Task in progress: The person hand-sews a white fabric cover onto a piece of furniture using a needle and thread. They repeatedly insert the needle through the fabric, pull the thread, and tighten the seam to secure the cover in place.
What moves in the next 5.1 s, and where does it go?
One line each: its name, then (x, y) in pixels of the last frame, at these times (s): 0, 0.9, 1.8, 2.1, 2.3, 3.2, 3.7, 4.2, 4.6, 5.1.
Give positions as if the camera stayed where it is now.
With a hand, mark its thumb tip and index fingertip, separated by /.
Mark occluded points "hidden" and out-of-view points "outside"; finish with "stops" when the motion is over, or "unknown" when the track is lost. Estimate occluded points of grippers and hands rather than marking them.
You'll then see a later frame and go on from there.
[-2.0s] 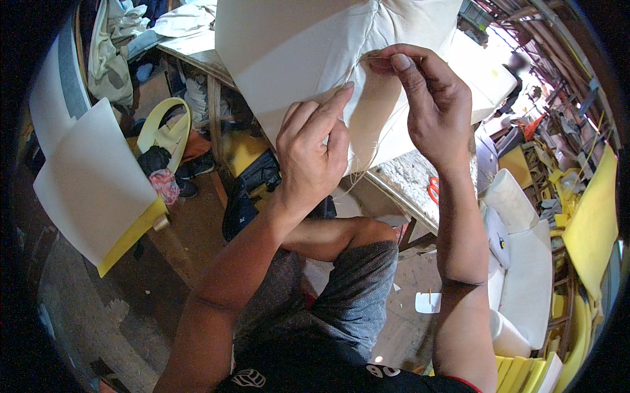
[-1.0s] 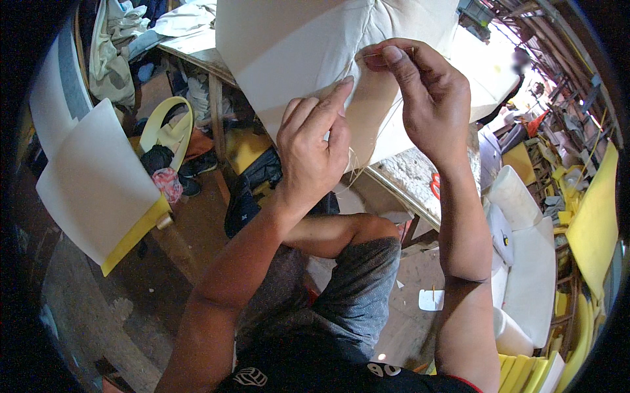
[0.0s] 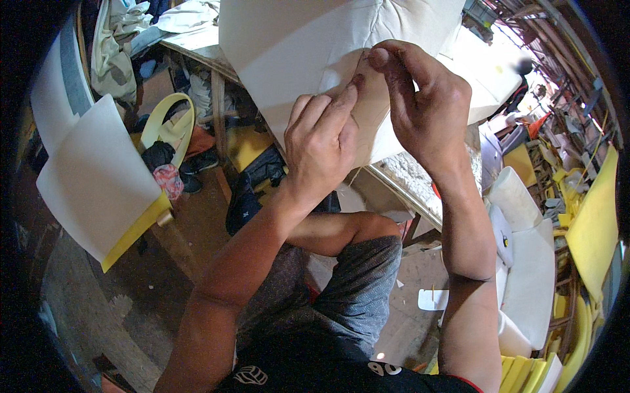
curved sewing needle: (356, 71) (380, 125) hidden hidden hidden hidden hidden hidden (279, 250) (282, 252)
beige sewing thread: (360, 59) (365, 59) (365, 84) (374, 134) (370, 122) (295, 202) (292, 234) (289, 236) (293, 207) (313, 204)
left hand: (344, 111)/(353, 85) (372, 152)/(375, 134) (335, 116)/(331, 116) (289, 207)/(287, 204) (245, 242)/(243, 237) (217, 313)/(214, 309) (240, 258)/(235, 250) (263, 265)/(261, 259) (279, 260)/(276, 256) (276, 257)/(273, 250)
right hand: (387, 59)/(381, 54) (394, 63)/(391, 50) (392, 88)/(380, 68) (414, 142)/(395, 102) (424, 148)/(403, 106) (331, 140)/(318, 127) (330, 223)/(327, 215) (304, 244)/(301, 241) (291, 262)/(283, 251) (293, 261)/(287, 255)

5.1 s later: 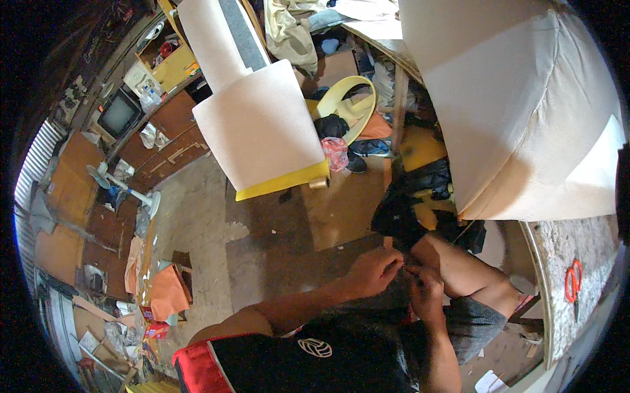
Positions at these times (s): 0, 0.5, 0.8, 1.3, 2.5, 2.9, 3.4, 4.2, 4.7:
curved sewing needle: (407, 266) (435, 263) (453, 260) (480, 255) hidden hidden hidden hidden (476, 258)
beige sewing thread: (458, 236) (446, 242) (450, 244) (456, 246) (466, 244) (467, 238) (469, 233) (471, 234) (454, 239)
left hand: (399, 268)/(400, 261) (398, 259)/(396, 251) (408, 210)/(405, 205) (423, 211)/(405, 210) (430, 222)/(422, 217) (425, 219)/(417, 215) (423, 218)/(418, 212) (422, 225)/(416, 222) (416, 213)/(411, 205)
right hand: (411, 279)/(410, 271) (443, 274)/(441, 271) (505, 275)/(506, 270) (479, 255)/(482, 252) (485, 261)/(484, 259) (482, 262)/(482, 259) (484, 261)/(482, 259) (483, 264)/(482, 261) (473, 260)/(476, 254)

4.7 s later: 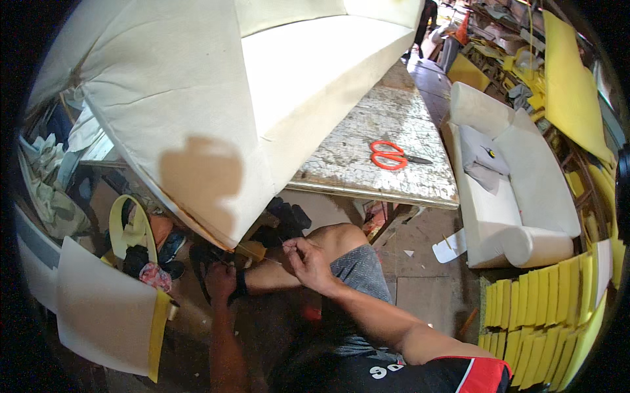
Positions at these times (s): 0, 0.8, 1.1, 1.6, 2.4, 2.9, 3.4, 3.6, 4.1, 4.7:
left hand: (232, 264)/(224, 261) (226, 266)/(225, 274) stops

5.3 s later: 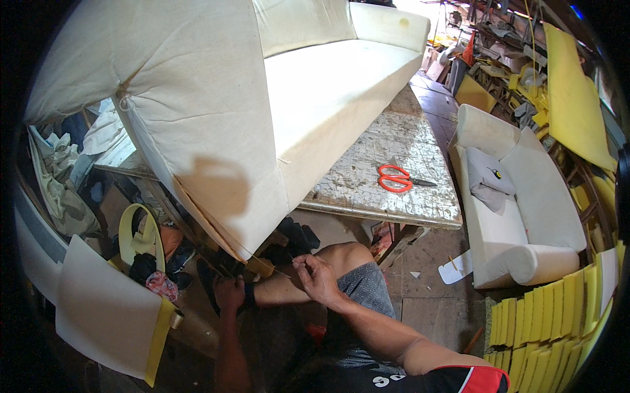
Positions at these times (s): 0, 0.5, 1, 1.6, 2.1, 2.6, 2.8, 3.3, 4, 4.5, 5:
curved sewing needle: hidden hidden hidden hidden hidden hidden hidden (304, 257) (338, 218) (264, 200) (253, 202)
beige sewing thread: (267, 266) (267, 266) (268, 266) (269, 267) (268, 267) (269, 267) (269, 267) (271, 266) (271, 268) (242, 297) (224, 294)
left hand: (239, 277)/(236, 284) (240, 277)/(236, 285) (240, 276)/(237, 284) (241, 276)/(237, 284) (240, 276)/(236, 285) (240, 277)/(236, 284) (240, 277)/(235, 284) (240, 276)/(237, 283) (244, 277)/(242, 280) (212, 242)/(207, 234) (203, 203)/(194, 196)
right hand: (299, 266)/(297, 261) (299, 267)/(297, 261) (299, 265)/(298, 261) (300, 264)/(298, 261) (299, 265)/(298, 262) (300, 265)/(298, 261) (300, 265)/(298, 262) (302, 260)/(300, 257) (338, 226)/(336, 207) (314, 206)/(298, 191) (302, 206)/(286, 189)

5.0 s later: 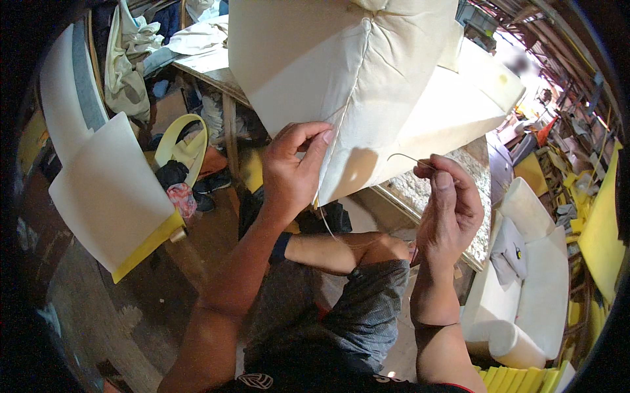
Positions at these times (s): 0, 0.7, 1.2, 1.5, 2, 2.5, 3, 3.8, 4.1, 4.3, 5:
curved sewing needle: (402, 155) (370, 94) (359, 94) stops
beige sewing thread: (325, 218) (361, 143) (333, 205) (325, 215) (333, 204) (331, 209) (333, 209) (332, 207) (333, 209) (335, 208) (361, 181)
left hand: (328, 137)/(323, 126) (353, 164)/(352, 159) (328, 126)/(322, 107) (336, 126)/(330, 102) (336, 125)/(335, 105) (332, 124)/(336, 103) stops
right hand: (439, 175)/(432, 159) (398, 116)/(393, 100) (388, 117)/(381, 104) (380, 118)/(378, 103) (376, 122)/(376, 106) (375, 120)/(374, 106) (377, 120)/(375, 105) (377, 120)/(377, 105) (378, 120)/(378, 105) (376, 119)/(374, 104) (385, 105)/(382, 95)

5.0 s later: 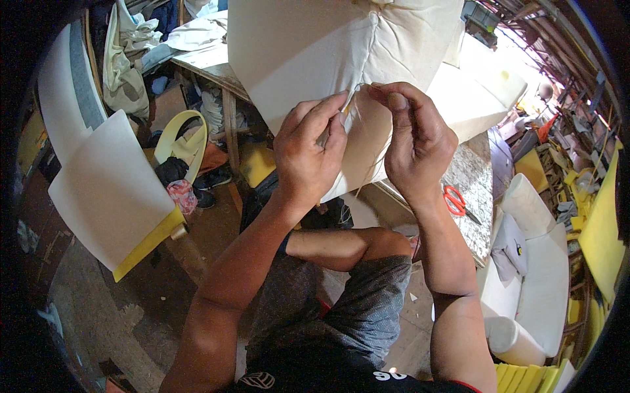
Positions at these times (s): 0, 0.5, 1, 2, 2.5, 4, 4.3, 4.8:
curved sewing needle: (361, 84) (365, 83) (360, 86) (353, 107) hidden hidden hidden hidden
beige sewing thread: (366, 177) (371, 173) (348, 187) (366, 73) (386, 153) (308, 164) (292, 178) (297, 187)
left hand: (336, 117)/(341, 95) (337, 118)/(343, 92) (337, 120)/(340, 96) (342, 112)/(337, 98) (312, 162)/(313, 157) (254, 292)/(248, 287) (242, 311)/(236, 304) (237, 342)/(233, 338)
right hand: (391, 100)/(388, 89) (391, 98)/(384, 87) (385, 91)/(374, 83) (383, 74)/(376, 63) (514, 182)/(476, 114) (362, 161)/(363, 139) (360, 150)/(355, 133) (333, 157)/(330, 130)

